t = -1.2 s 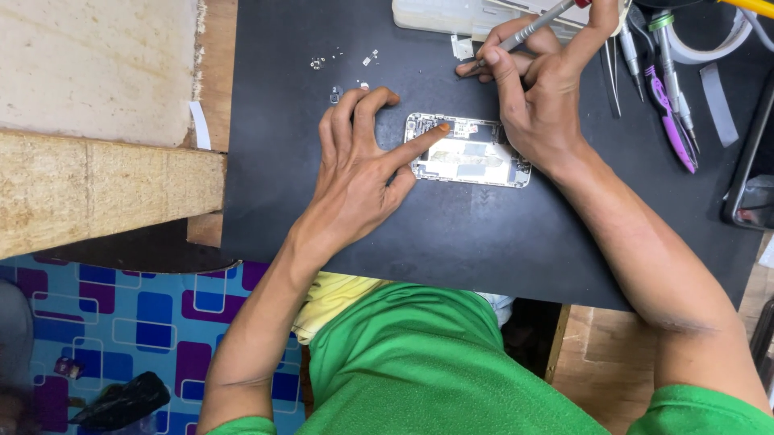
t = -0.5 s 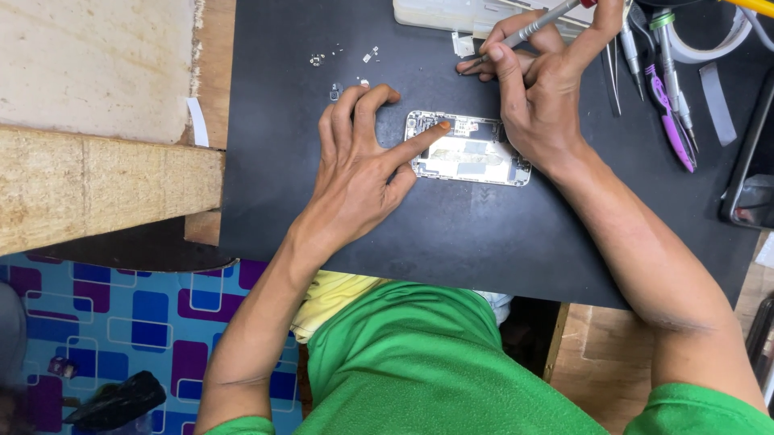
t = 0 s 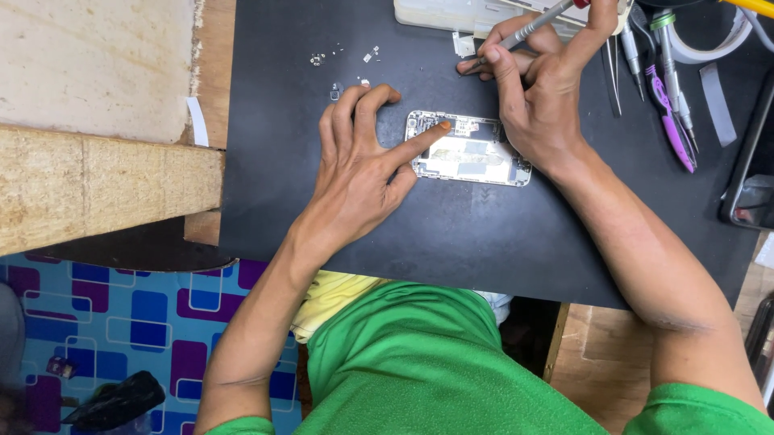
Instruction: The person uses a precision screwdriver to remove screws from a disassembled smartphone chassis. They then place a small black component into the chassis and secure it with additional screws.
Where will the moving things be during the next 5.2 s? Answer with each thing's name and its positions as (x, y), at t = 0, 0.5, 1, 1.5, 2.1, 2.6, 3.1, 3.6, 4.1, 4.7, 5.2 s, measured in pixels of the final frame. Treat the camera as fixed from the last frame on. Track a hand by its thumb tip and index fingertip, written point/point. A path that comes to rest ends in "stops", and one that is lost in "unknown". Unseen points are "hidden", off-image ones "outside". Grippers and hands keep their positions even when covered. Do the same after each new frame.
red-capped precision screwdriver: (531, 28) (532, 29) (546, 31) (564, 67) (528, 80) (524, 83) (516, 85) (509, 98) (516, 91) (594, 84) (740, 29)
left hand: (397, 157)/(446, 125) (398, 158)/(445, 126) (396, 156)/(445, 122) (395, 155)/(446, 121) (395, 158)/(445, 118) (397, 158)/(445, 120) (398, 160)/(444, 120) (400, 159)/(444, 120) (404, 158)/(445, 120) (404, 159)/(444, 124) (402, 158)/(425, 96)
right hand: (496, 42)/outside (509, 34)/outside (526, 47)/outside (527, 87)/(623, 37) (504, 98)/(570, 54) (501, 100)/(563, 58) (495, 104)/(553, 59) (494, 116)/(540, 80) (494, 107)/(542, 76) (552, 93)/(657, 63) (742, 10)/(716, 36)

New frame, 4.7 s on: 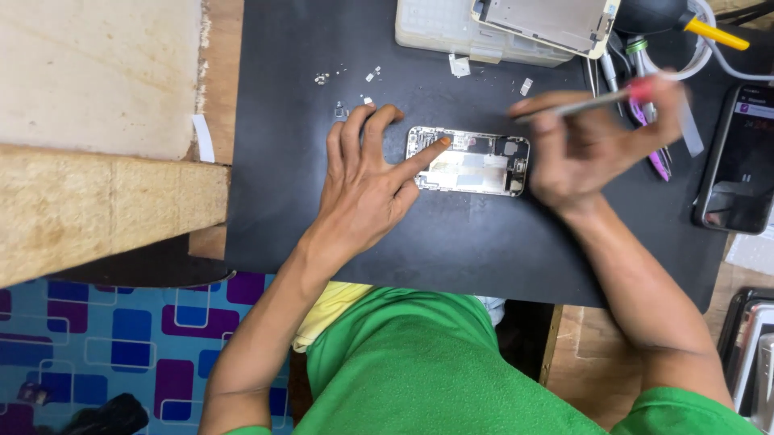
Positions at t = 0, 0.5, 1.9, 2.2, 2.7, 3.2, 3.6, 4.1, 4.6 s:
red-capped precision screwdriver: (583, 105) (705, 56) (613, 110) stops
green-capped precision screwdriver: (641, 68) (641, 68) (671, 81) (603, 57) (481, 51) (481, 46) (479, 48) (477, 48) (484, 42)
left hand: (405, 173)/(445, 140) (404, 172)/(428, 115) (411, 172)/(419, 137) (408, 171)/(411, 132) stops
right hand: (543, 112)/(638, 88) (705, 39)/(684, 61) (665, 94)/(674, 91) (566, 89)/(604, 69) (471, 58)/outside (470, 57)/(529, 6) (467, 55)/(522, 9) (466, 57)/(521, 7) (473, 51)/(533, 1)

